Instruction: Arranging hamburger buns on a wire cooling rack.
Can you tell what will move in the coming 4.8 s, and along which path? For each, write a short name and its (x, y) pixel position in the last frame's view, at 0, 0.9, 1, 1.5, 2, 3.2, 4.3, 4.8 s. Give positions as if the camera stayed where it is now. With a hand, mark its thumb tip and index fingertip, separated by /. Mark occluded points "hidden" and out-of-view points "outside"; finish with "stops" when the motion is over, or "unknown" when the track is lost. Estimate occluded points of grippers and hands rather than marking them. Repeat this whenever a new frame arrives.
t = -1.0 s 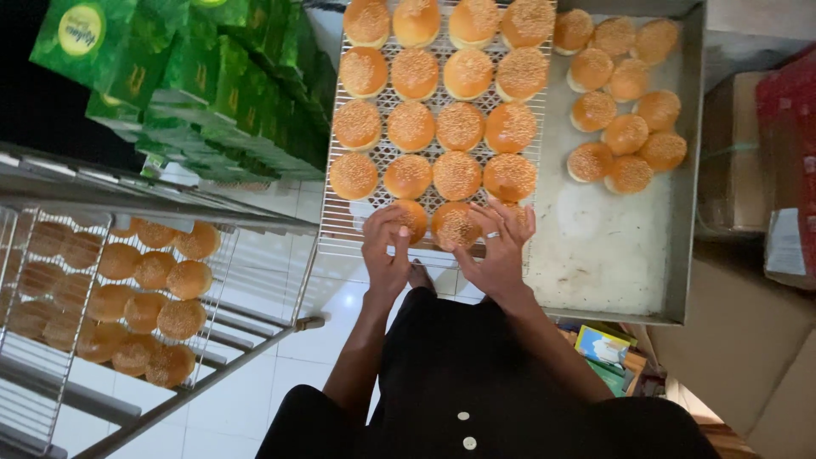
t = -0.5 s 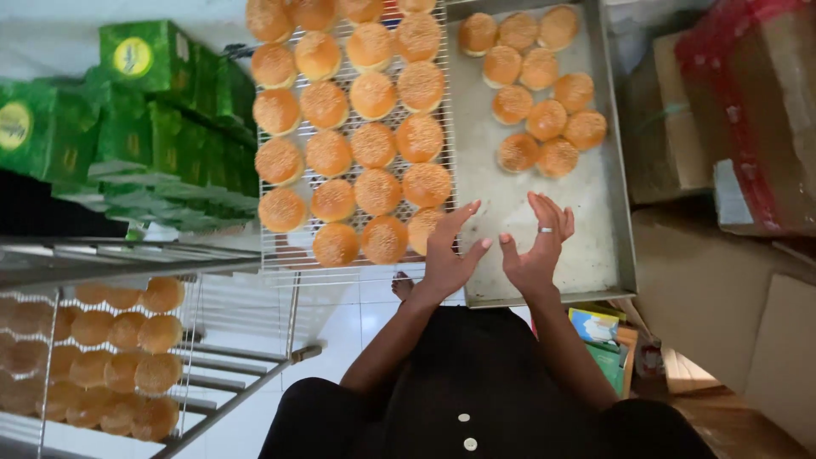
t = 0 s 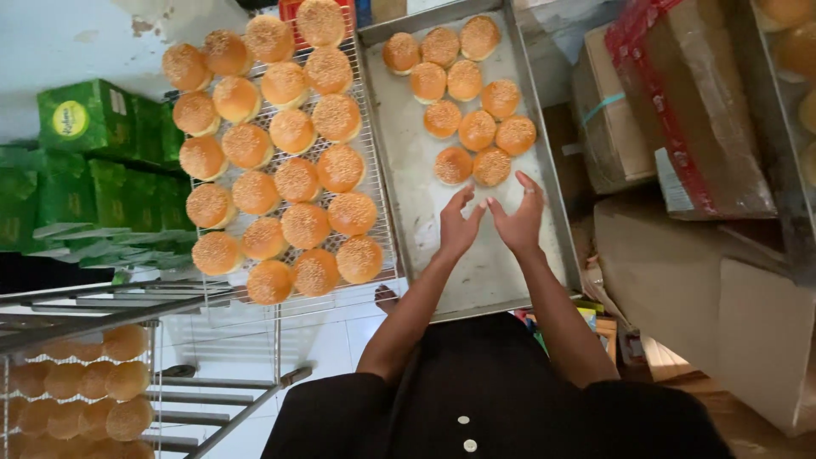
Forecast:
sesame hamburger bun: (491, 167) (487, 174) (487, 181) (475, 213) (405, 236) (206, 305) (219, 302) (222, 303)
left hand: (485, 206)/(471, 185) (488, 200)/(465, 177) (488, 205)/(467, 182) (479, 240)/(450, 214) (409, 268)/(371, 243) (207, 331)/(174, 317) (211, 329)/(181, 314) (184, 278)/(170, 267)
right hand: (489, 201)/(519, 173) (485, 198)/(506, 166) (487, 205)/(508, 172) (477, 243)/(500, 206) (410, 272)/(431, 227) (202, 340)/(203, 289) (216, 330)/(221, 288) (239, 272)/(246, 245)

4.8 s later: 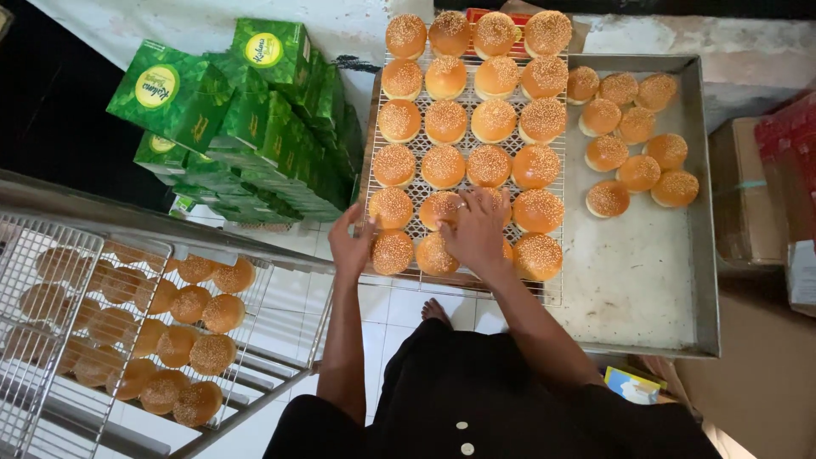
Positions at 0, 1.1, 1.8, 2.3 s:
left hand: (373, 219)/(357, 205) (377, 186)/(371, 173) (353, 208)/(354, 197) (364, 206)/(373, 210)
right hand: (440, 226)/(451, 203) (507, 199)/(526, 188) (580, 209)/(587, 194) (565, 229)/(556, 229)

